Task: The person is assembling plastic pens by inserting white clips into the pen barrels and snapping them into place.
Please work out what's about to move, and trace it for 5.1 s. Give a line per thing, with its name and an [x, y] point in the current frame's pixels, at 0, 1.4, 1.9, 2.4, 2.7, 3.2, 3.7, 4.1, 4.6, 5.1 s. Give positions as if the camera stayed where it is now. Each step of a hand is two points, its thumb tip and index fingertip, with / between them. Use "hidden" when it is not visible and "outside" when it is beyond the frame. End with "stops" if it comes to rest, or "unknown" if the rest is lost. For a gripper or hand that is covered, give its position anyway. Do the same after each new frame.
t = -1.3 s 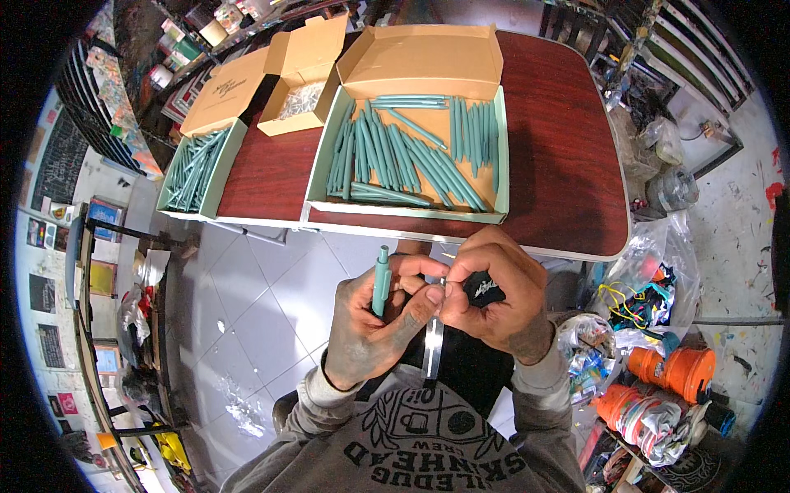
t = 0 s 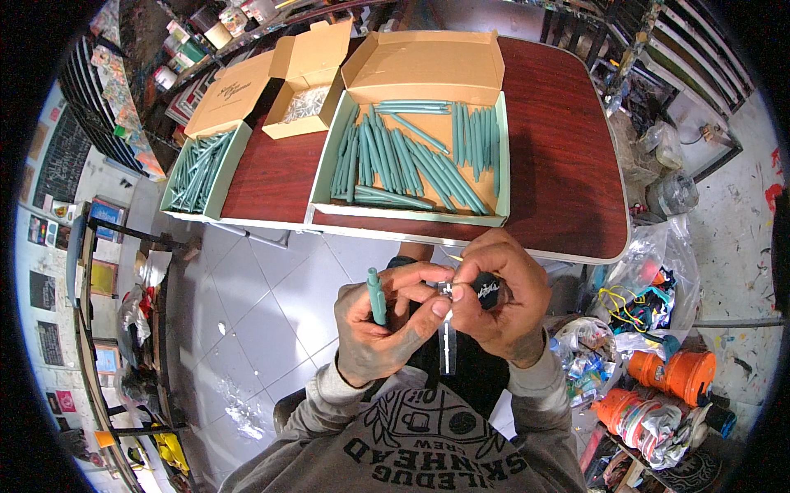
teal plastic pen: [378, 303] [419, 272] [421, 275] [415, 272] [389, 275] [357, 282] [358, 292] [358, 288] [343, 269] [340, 273]
clear sticker strip with white lettering: [447, 327] [431, 315] [432, 324] [433, 319] [437, 308] [434, 262] [439, 256] [441, 256] [435, 269] [435, 271]
wooden toothpick: [456, 258] [424, 277] [431, 279] [461, 289] [478, 294] hidden hidden hidden [483, 291] [479, 290]
left hand: [444, 305]/[438, 273] [433, 289]/[423, 271] [440, 292]/[429, 276] [440, 286]/[432, 273] [439, 283]/[436, 272] [423, 270]/[420, 253] [431, 271]/[423, 256] [426, 268]/[419, 248] [411, 266]/[412, 256] [419, 268]/[413, 258]
right hand: [450, 289]/[470, 276] [447, 297]/[445, 273] [449, 303]/[447, 278] [471, 311]/[469, 297] [469, 260]/[477, 254] [440, 274]/[439, 239] [445, 277]/[451, 245] [453, 270]/[457, 260] [446, 285]/[450, 268] [445, 292]/[451, 274]

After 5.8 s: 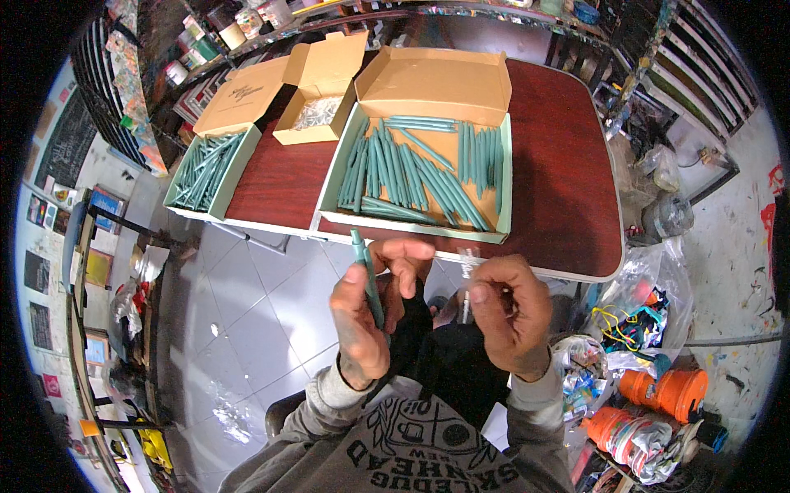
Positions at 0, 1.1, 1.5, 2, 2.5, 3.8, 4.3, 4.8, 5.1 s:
teal plastic pen: [369, 280] [340, 353] [347, 355] [356, 348] [346, 349] [345, 356] [343, 355] [349, 355] [350, 356]
clear sticker strip with white lettering: [468, 283] [368, 388] [374, 378] [382, 361] [371, 366] [348, 362] [350, 361] [356, 362] [358, 362]
wooden toothpick: hidden hidden [400, 360] [400, 344] [399, 349] [383, 348] [385, 349] [392, 349] [393, 348]
left hand: [362, 262]/[419, 259] [327, 348]/[335, 318] [315, 327]/[337, 316] [325, 327]/[334, 317] [317, 320]/[328, 311] [321, 326]/[330, 312] [318, 335]/[324, 312] [324, 330]/[329, 312] [325, 329]/[332, 314]
right hand: [471, 290]/[477, 282] [371, 389]/[377, 386] [376, 370]/[381, 369] [387, 352]/[382, 354] [375, 356]/[376, 355] [351, 362]/[355, 359] [354, 366]/[357, 360] [358, 364]/[364, 362] [360, 363]/[366, 361]

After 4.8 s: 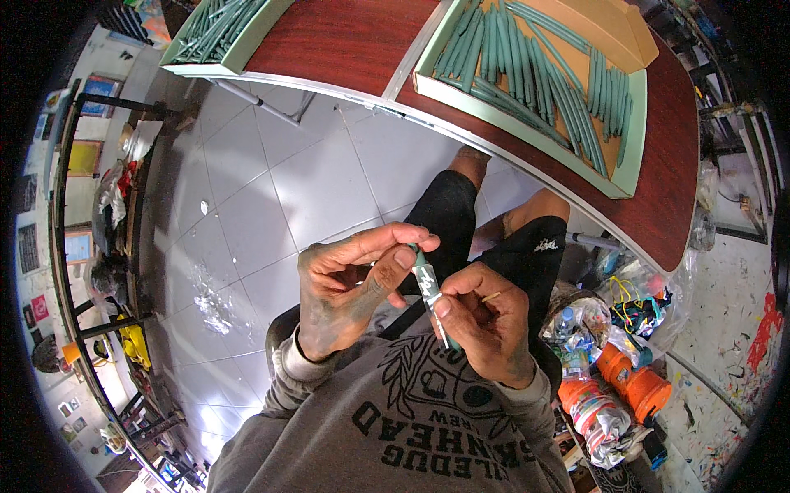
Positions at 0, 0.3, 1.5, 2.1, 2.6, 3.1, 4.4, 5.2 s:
teal plastic pen: [433, 298] [435, 299] [442, 296] [442, 291] [441, 291] [443, 289] [452, 287] [457, 293]
clear sticker strip with white lettering: [434, 304] [438, 305] [443, 306] [443, 300] [442, 299] [446, 298] [450, 290] [441, 328]
wooden toothpick: [490, 296] [492, 295] [496, 292] [495, 290] [497, 287] [504, 284] [507, 281] [505, 275]
left hand: [406, 258]/[417, 231] [408, 256]/[420, 233] [422, 264]/[426, 232] [425, 257]/[425, 223] [424, 258]/[424, 221] [426, 258]/[426, 222] [442, 256]/[443, 218] [458, 266]/[462, 226]
right hand: [437, 308]/[447, 306] [440, 307]/[449, 306] [445, 304]/[452, 300] [445, 300]/[450, 289] [443, 294]/[452, 292] [446, 293]/[458, 294] [454, 287]/[456, 246] [447, 284]/[454, 274]

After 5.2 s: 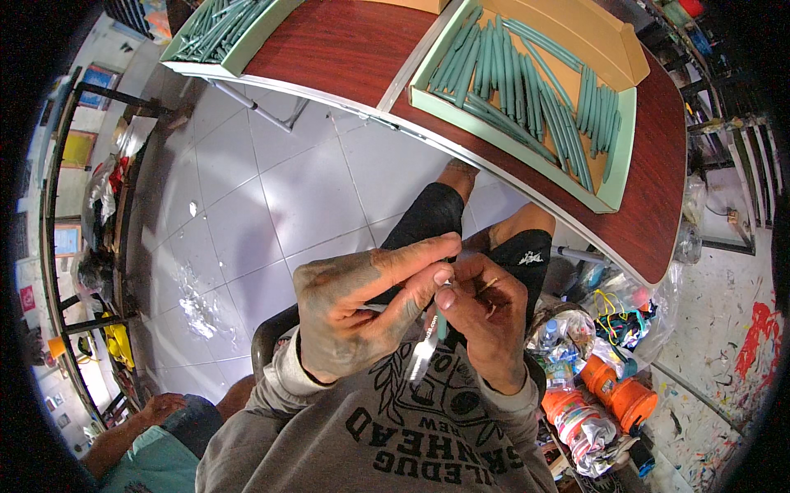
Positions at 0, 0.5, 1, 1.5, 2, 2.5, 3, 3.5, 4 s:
teal plastic pen: [443, 302] [439, 291] [440, 288] [436, 287] [440, 285] [440, 275] [438, 277] [439, 269] [429, 259]
clear sticker strip with white lettering: [427, 335] [441, 293] [439, 286] [435, 284] [438, 281] [446, 281] [434, 271] [439, 270] [430, 262]
wooden toothpick: [490, 285] [494, 291] [499, 302] [504, 299] [508, 292] [511, 304] [510, 289] [512, 291] hidden
left hand: [445, 275]/[450, 237] [427, 265]/[428, 232] [420, 256]/[417, 219] [419, 256]/[412, 221] [419, 258]/[411, 221] [439, 266]/[420, 212] [419, 245]/[408, 202] [426, 264]/[413, 195] [416, 240]/[386, 177]
right hand: [434, 293]/[441, 283] [436, 301]/[453, 271] [442, 298]/[455, 304] [440, 298]/[458, 313] [442, 291]/[460, 311] [443, 293]/[462, 315] [441, 287]/[462, 308] [444, 288]/[457, 303] [438, 292]/[450, 301]

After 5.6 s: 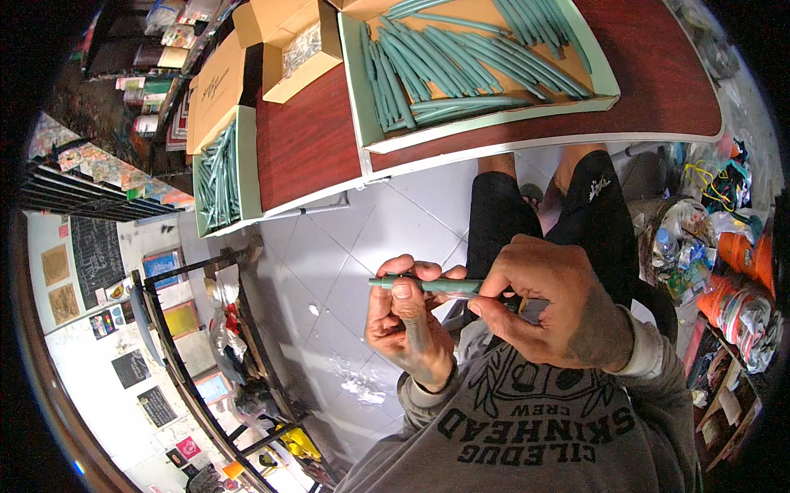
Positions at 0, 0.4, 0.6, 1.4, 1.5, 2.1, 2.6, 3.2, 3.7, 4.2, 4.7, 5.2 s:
teal plastic pen: [446, 287] [444, 281] [448, 277] [460, 242] [462, 240] [456, 239] [475, 246] [457, 238] [452, 235] [450, 233] [450, 247] [440, 242]
clear sticker strip with white lettering: [447, 287] [446, 281] [452, 278] [464, 244] [467, 242] [460, 242] [477, 242] [460, 243] [457, 241] [453, 237] [451, 249] [449, 250]
wooden toothpick: [523, 303] [531, 290] [535, 283] [547, 252] [550, 253] hidden hidden hidden hidden hidden [553, 265] [555, 314]
left hand: [402, 286]/[403, 257] [395, 272]/[398, 250] [393, 257]/[399, 238] [443, 231]/[464, 219] [445, 230]/[465, 217] [441, 230]/[463, 218] [451, 229]/[478, 220] [445, 235]/[458, 217] [432, 234]/[449, 213] [425, 227]/[444, 212] [442, 230]/[459, 218] [402, 219]/[450, 215]
right hand: [479, 308]/[500, 302] [494, 302]/[508, 294] [494, 297]/[506, 296] [499, 272]/[512, 272] [498, 270]/[512, 272] [497, 270]/[511, 274] [511, 269]/[510, 241] [505, 272]/[517, 267] [505, 273]/[520, 272] [509, 272]/[517, 261] [484, 279]/[461, 253] [493, 292]/[484, 284]

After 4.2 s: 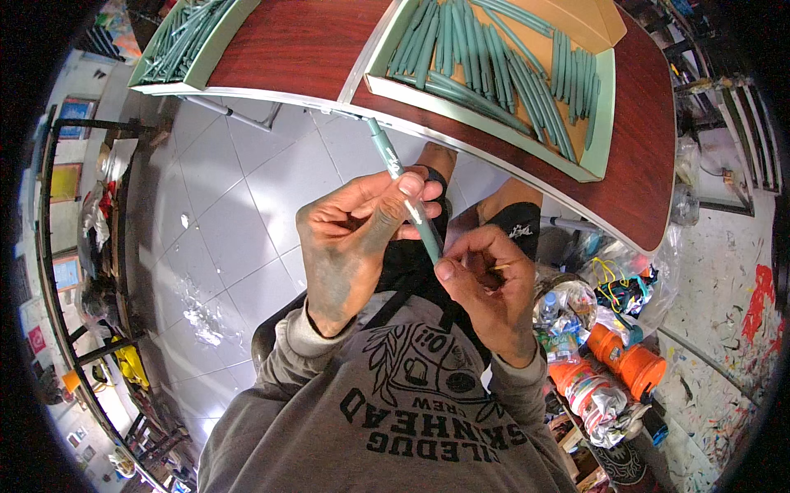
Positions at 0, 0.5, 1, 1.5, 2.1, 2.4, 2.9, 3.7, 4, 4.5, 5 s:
teal plastic pen: [410, 200] [415, 213] [403, 203] [416, 209] [412, 208] [410, 207] [406, 198] [404, 198] [414, 222] [428, 232] [436, 243]
clear sticker strip with white lettering: [411, 205] [415, 215] [407, 215] [418, 216] [414, 218] [415, 218] [411, 210] [407, 213] [418, 223] [428, 226] [436, 220]
wooden toothpick: hidden [516, 273] [487, 317] [496, 311] hidden hidden hidden hidden hidden [509, 239] [508, 230]
left hand: [402, 181]/[416, 177] [416, 192]/[427, 191] [384, 161]/[418, 183] [415, 198]/[430, 190] [418, 222]/[423, 185] [411, 215]/[422, 180] [405, 198]/[417, 170] [402, 201]/[416, 178] [415, 216]/[429, 197] [418, 226]/[434, 194] [412, 227]/[431, 213]
right hand: [443, 263]/[454, 256] [438, 258]/[434, 223] [428, 274]/[429, 263] [429, 279]/[433, 268] [432, 287]/[471, 250] [437, 274]/[453, 280] [427, 285]/[443, 293] [420, 279]/[442, 290] [444, 254]/[458, 227] [440, 226]/[441, 215] [446, 217]/[452, 215]

